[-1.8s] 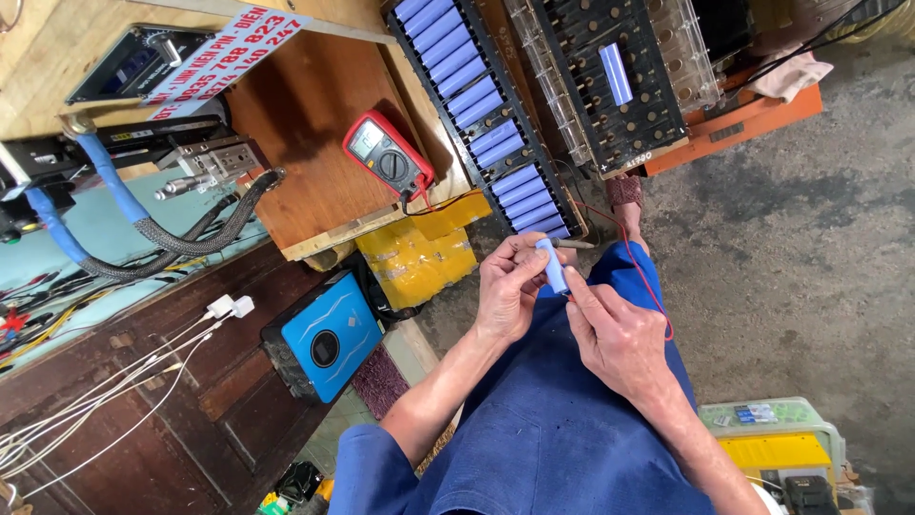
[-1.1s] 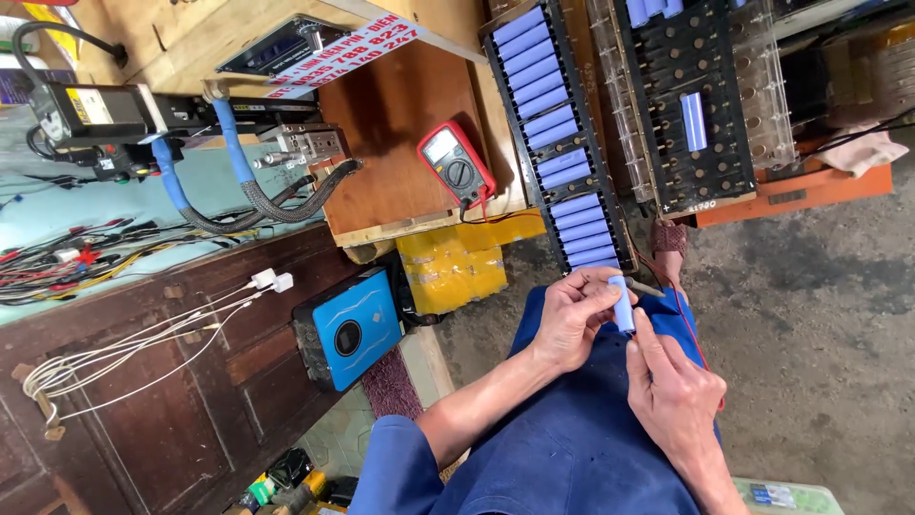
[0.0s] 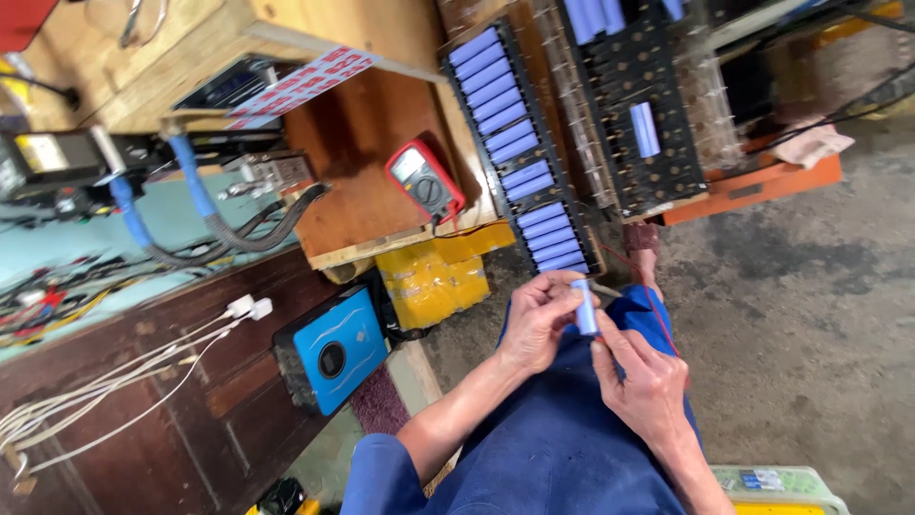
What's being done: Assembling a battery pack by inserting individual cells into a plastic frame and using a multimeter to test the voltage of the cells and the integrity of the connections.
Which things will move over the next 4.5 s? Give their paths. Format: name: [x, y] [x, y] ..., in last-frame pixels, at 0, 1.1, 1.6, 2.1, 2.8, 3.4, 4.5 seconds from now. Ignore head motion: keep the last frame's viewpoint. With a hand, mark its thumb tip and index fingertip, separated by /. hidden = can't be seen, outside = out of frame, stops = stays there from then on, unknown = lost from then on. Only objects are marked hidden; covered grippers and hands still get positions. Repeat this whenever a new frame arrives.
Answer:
lavender battery cell: [583, 308] hidden [587, 9] stops
lavender battery cell: [645, 130] [645, 130] [648, 136] [527, 144] [537, 160] [523, 173] [520, 163]
red multimeter probe: [599, 340] [660, 278] [666, 279] [645, 263] [619, 270] [615, 276] [619, 278]
black multimeter probe: [603, 290] [659, 267] [668, 267] [659, 249] [629, 259] [628, 265] [629, 268]
left hand: [582, 294]/[582, 280] outside [652, 165]/[650, 99] [539, 178]/[521, 108] [514, 167]/[554, 148] [496, 183]/[537, 157] [541, 86]/[546, 16]
right hand: [603, 336]/[597, 313] [656, 279]/[656, 296] [651, 267]/[645, 268] [627, 256]/[617, 258] [594, 263]/[595, 262] [594, 267]/[591, 266] [599, 268]/[598, 255]

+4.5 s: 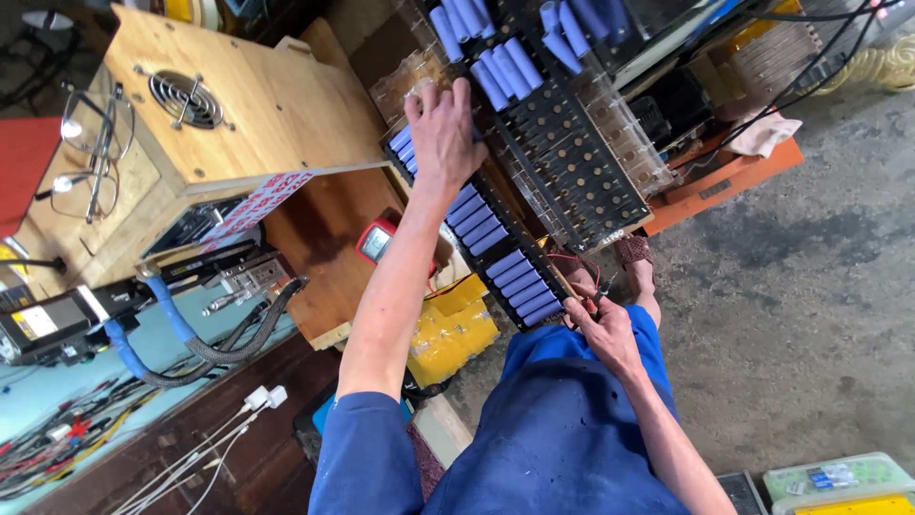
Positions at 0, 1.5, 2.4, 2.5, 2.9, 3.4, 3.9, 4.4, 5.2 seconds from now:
red multimeter probe: [590, 306] [592, 367] [586, 365] [581, 372] [611, 355] [510, 367] [581, 378] [514, 364] [516, 346]
black multimeter probe: [598, 295] [577, 353] [576, 364] [569, 364] [604, 363] [586, 334] [557, 364] [589, 322] [583, 317]
left hand: [474, 148]/[459, 93] [564, 401]/[550, 389] [536, 398]/[527, 395] [535, 398]/[522, 394] [598, 400]/[586, 395] [511, 381]/[509, 362] [583, 392]/[580, 376] [514, 375]/[517, 366] [515, 360]/[513, 352]
right hand: [568, 301]/[567, 288] [563, 366]/[560, 372] [552, 371]/[544, 369] [550, 376]/[547, 391] [576, 352]/[582, 359] [580, 356]/[605, 354] [571, 349]/[583, 372] [593, 329]/[577, 311] [587, 320]/[585, 314]

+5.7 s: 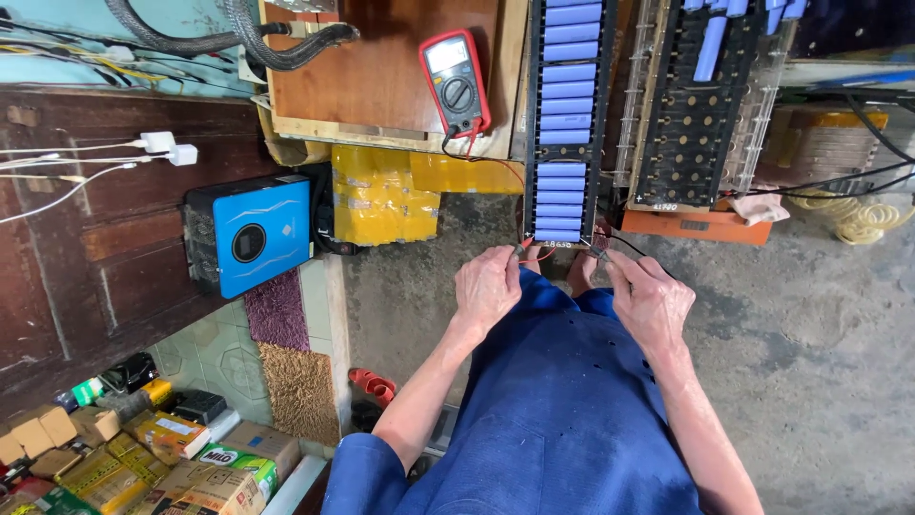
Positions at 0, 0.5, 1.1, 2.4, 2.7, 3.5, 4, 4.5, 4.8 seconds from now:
red multimeter probe: [520, 249] [522, 245] [523, 237] [524, 221] [526, 220] [526, 221] [526, 222] [526, 208] [526, 207]
black multimeter probe: [600, 253] [603, 254] [604, 244] [606, 232] [605, 232] [605, 232] [605, 234] [604, 223] [604, 221]
left hand: [516, 262]/[515, 259] [515, 259]/[512, 253] [517, 250]/[513, 247] [517, 235]/[512, 235] [518, 235]/[512, 236] [521, 235]/[514, 239] [519, 236]/[514, 235] [519, 222]/[513, 219] [520, 222]/[512, 223]
right hand: [614, 262]/[611, 255] [613, 262]/[614, 255] [609, 253]/[611, 246] [613, 242]/[615, 232] [611, 240]/[613, 231] [612, 240]/[613, 231] [611, 240]/[614, 232] [606, 229]/[611, 218] [606, 230]/[612, 218]

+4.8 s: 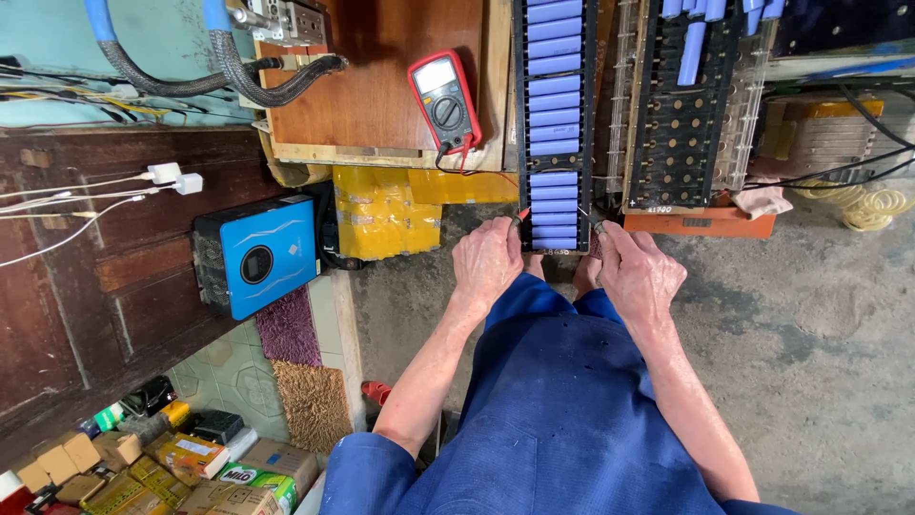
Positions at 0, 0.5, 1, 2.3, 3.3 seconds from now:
red multimeter probe: [520, 217] [521, 219] [522, 217] [390, 57] [397, 66]
black multimeter probe: [598, 227] [598, 227] [597, 227] [393, 72] [398, 87]
left hand: [515, 233]/[508, 234] [515, 231]/[508, 237] [515, 233]/[510, 236] [398, 89]/[393, 72] [386, 110]/[375, 100]
right hand: [601, 236]/[606, 224] [600, 237]/[605, 225] [602, 236]/[606, 225] [550, 301]/[556, 292] [585, 302]/[593, 296]

